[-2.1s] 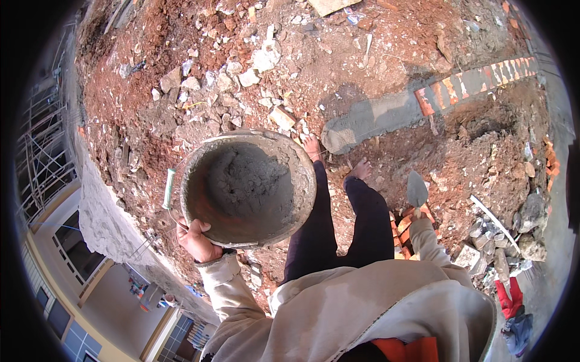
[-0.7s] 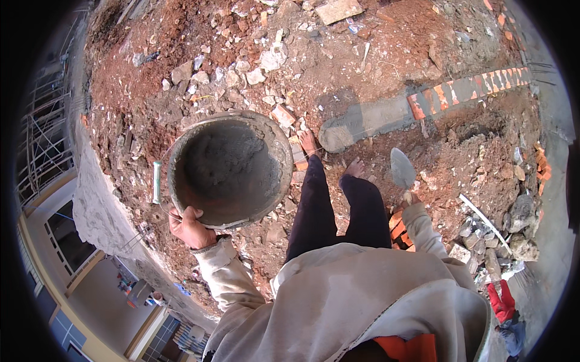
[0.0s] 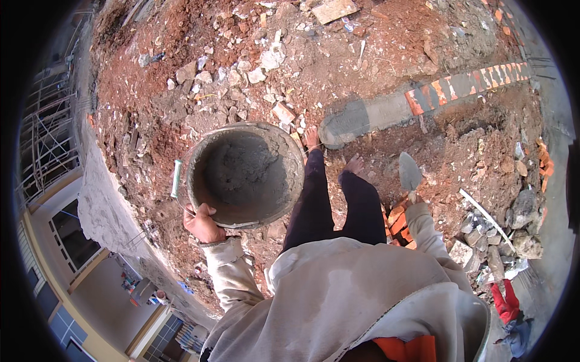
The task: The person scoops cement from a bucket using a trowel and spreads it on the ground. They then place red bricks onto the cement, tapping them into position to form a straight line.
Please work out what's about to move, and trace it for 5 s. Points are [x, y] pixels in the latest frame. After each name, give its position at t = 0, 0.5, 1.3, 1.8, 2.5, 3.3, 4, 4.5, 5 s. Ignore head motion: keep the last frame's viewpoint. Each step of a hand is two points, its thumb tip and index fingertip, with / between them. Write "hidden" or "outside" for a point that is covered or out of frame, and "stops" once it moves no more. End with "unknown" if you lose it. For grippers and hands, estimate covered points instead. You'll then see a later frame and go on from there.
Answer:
cement bucket with pale green handle: [245, 175] [245, 179] [268, 143] [304, 183] [309, 193] [313, 190] [314, 185] [317, 180] [315, 179]
steel trowel with wooden handle: [411, 176] [381, 166] [318, 162] [333, 147] [346, 136] [332, 128] [359, 131] [346, 135] [361, 137]
left hand: [207, 208]/[199, 210] [200, 208]/[192, 206] [235, 161]/[234, 149] [286, 207]/[280, 198] [298, 222]/[294, 213] [302, 216]/[298, 207] [305, 205]/[302, 204] [302, 201]/[300, 196] [302, 197]/[299, 191]
right hand: [407, 198]/[410, 196] [381, 191]/[387, 189] [326, 174]/[331, 175] [341, 158]/[350, 151] [359, 149]/[362, 143] [345, 144]/[349, 138] [373, 148]/[377, 141] [354, 158]/[360, 150] [369, 155]/[375, 153]

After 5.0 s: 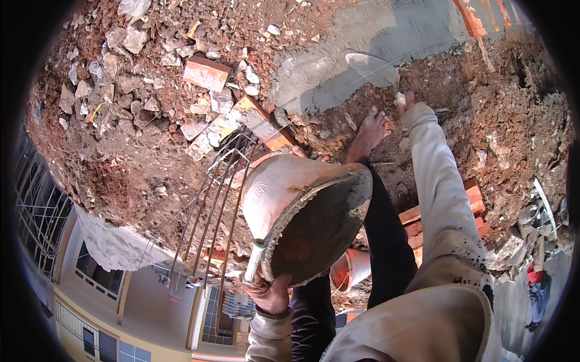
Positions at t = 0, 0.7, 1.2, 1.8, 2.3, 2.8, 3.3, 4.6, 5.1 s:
cement bucket with pale green handle: [305, 217] [314, 215] [313, 208] [314, 203] [301, 211] [301, 211] [291, 212] stops
steel trowel with wooden handle: [377, 72] [418, 78] [352, 55] [396, 130] [282, 100] [299, 76] [271, 65] [286, 78] [280, 59]
left hand: [284, 276]/[276, 264] [288, 271]/[278, 258] [288, 263]/[279, 252] [293, 265]/[284, 249] [299, 264]/[294, 251] [304, 260]/[299, 254] [298, 261]/[295, 254] [298, 261]/[294, 249] [297, 259]/[290, 243]
right hand: [396, 107]/[405, 100] [411, 110]/[413, 111] [361, 86]/[365, 88] [399, 157]/[402, 155] [324, 100]/[327, 83] [334, 73]/[336, 55] [302, 71]/[310, 50] [306, 75]/[311, 59] [312, 57]/[318, 40]

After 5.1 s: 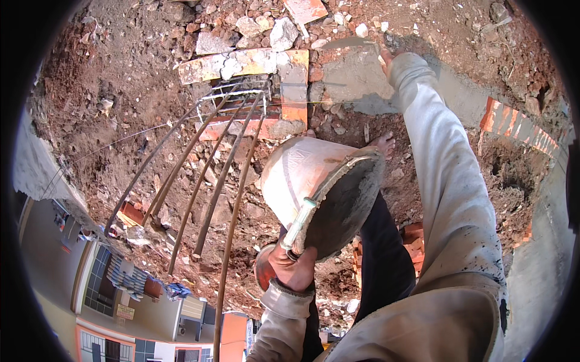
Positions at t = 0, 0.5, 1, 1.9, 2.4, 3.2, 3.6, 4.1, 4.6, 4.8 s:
cement bucket with pale green handle: [323, 195] [331, 184] [333, 190] [304, 201] [308, 204] [316, 200] [318, 196] [352, 169] [342, 188] [317, 200]
steel trowel with wooden handle: [353, 47] [395, 161] [336, 198] [374, 124] [352, 92] [357, 66] [381, 93] [381, 166] [350, 207] [378, 201]
left hand: [311, 249]/[306, 227] [326, 228]/[324, 227] [319, 226]/[316, 226] [288, 245]/[286, 238] [294, 253]/[293, 245] [298, 250]/[295, 236] [300, 241]/[297, 229] [356, 207]/[352, 208] [311, 229]/[308, 228] [293, 235]/[289, 237]
right hand: [385, 67]/[395, 59] [416, 206]/[419, 187] [372, 215]/[362, 194] [402, 155]/[405, 141] [371, 103]/[379, 94] [386, 90]/[387, 75] [406, 134]/[411, 120] [381, 174]/[388, 174] [387, 233]/[382, 212] [418, 237]/[414, 216]

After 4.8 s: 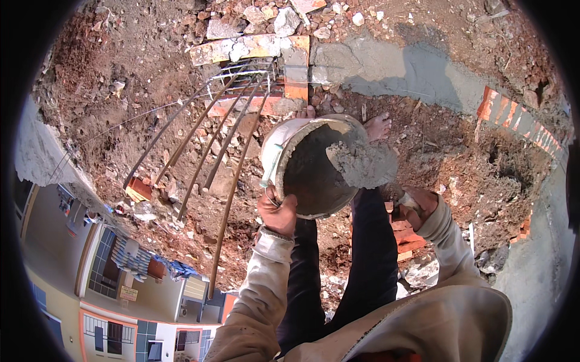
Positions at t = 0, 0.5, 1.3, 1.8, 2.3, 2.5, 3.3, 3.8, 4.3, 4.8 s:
cement bucket with pale green handle: [314, 166] [295, 172] [295, 174] [298, 172] [302, 170] [302, 171] [311, 171] [310, 171] [313, 166] [323, 164]
steel trowel with wooden handle: [370, 169] [354, 68] [345, 73] [346, 75] [347, 62] [352, 73] [341, 62] [346, 58] [335, 68] [368, 66]
left hand: [290, 197]/[286, 197] [272, 210]/[272, 201] [275, 212]/[271, 201] [277, 211]/[273, 199] [278, 210]/[273, 199] [277, 213]/[275, 201] [285, 212]/[282, 199] [283, 211]/[280, 199] [286, 206]/[283, 194] [289, 206]/[287, 194]
right hand: [407, 206]/[403, 186] [352, 114]/[361, 99] [370, 97]/[372, 82] [367, 90]/[374, 81] [373, 77]/[373, 66] [375, 92]/[374, 79] [370, 81]/[369, 68] [365, 78]/[371, 74] [351, 83]/[359, 81] [377, 91]/[383, 87]

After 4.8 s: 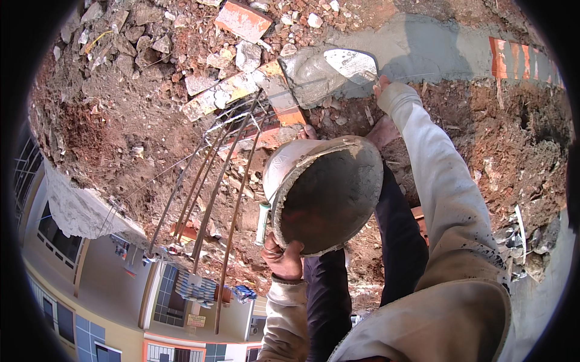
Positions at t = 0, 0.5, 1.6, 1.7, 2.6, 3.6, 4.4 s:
cement bucket with pale green handle: [323, 195] [327, 193] [491, 222] [491, 230] [501, 236] stops
steel trowel with wooden handle: [354, 65] [422, 70] [368, 247] [358, 258] [406, 268] [436, 229] [481, 202]
red brick: hidden hidden [452, 246] [452, 246] [452, 246] [452, 246] [476, 61]
left hand: [295, 244]/[291, 233] [297, 245]/[293, 229] [485, 241]/[493, 231] [493, 245]/[501, 236] [449, 249]/[450, 238] [341, 73]/[345, 71] [485, 59]/[476, 50]
right hand: [372, 89]/[379, 81] [436, 112]/[443, 102] [336, 269]/[343, 265] [329, 278]/[336, 273] [373, 293]/[376, 287] [418, 252]/[429, 253] [452, 210]/[445, 213]

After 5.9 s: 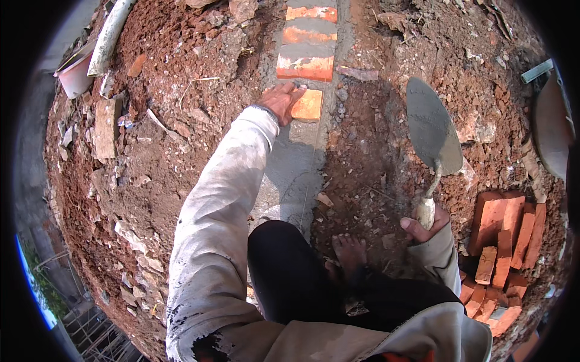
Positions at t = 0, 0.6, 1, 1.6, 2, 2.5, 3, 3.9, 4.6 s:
steel trowel with wooden handle: [433, 140] [400, 141] [396, 133] [392, 58] [420, 21] [370, 37] [338, 59] [334, 63] [336, 57]
red brick: [299, 103] [296, 106] [294, 105] [298, 106] [299, 103] [297, 103] [301, 101] [291, 104] [279, 128]
left hand: [285, 116]/[304, 89] [288, 118]/[302, 92] [329, 144]/[322, 133] [295, 120]/[287, 99] [296, 118]/[291, 100] [295, 119]/[282, 97] [301, 117]/[288, 95] [293, 115]/[275, 93] [331, 190]/[313, 178]
right hand: [402, 224]/[414, 224] [392, 220]/[398, 214] [400, 212]/[400, 186] [390, 140]/[389, 119] [325, 60]/[336, 51] [310, 61]/[309, 57] [312, 85]/[311, 75] [311, 85]/[313, 75] [354, 41]/[355, 41]

